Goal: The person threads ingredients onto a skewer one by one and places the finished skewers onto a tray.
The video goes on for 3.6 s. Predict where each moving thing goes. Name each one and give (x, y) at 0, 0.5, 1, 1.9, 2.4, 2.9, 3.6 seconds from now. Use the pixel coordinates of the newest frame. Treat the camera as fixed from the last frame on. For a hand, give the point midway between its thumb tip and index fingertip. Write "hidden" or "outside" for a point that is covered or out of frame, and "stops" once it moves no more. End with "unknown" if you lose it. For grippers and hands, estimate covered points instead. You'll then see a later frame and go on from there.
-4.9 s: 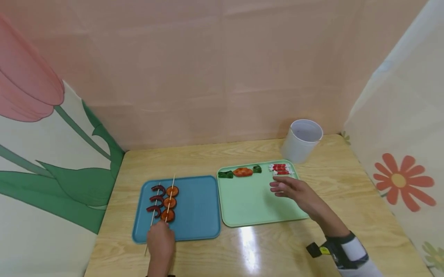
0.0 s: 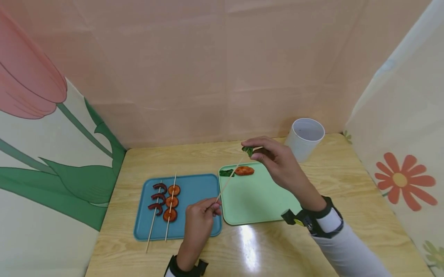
thin bamboo skewer: (226, 183) (225, 184) (221, 186) (213, 176) (210, 179) (212, 178) (225, 180)
small green pepper piece: (248, 150) (245, 151) (228, 172) (206, 195) (203, 199) (204, 198) (214, 204)
orange chicken wing: (244, 171) (244, 171) hidden hidden (240, 170) (240, 168) (248, 144)
left hand: (231, 202) (232, 201) (230, 199) (219, 202) (215, 204) (216, 203) (224, 208)
right hand: (259, 153) (256, 153) (239, 175) (243, 174) (253, 173) (257, 169) (256, 144)

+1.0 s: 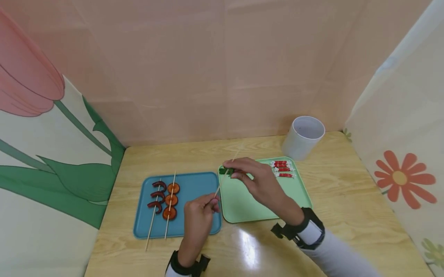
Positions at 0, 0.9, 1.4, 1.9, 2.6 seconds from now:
thin bamboo skewer: (221, 185) (213, 175) (210, 177) (211, 176) (224, 179)
small green pepper piece: (228, 171) (206, 194) (203, 197) (204, 197) (214, 202)
orange chicken wing: hidden hidden (240, 169) (240, 167) (248, 142)
left hand: (229, 198) (219, 200) (215, 202) (216, 202) (224, 206)
right hand: (239, 173) (243, 172) (253, 171) (256, 167) (256, 142)

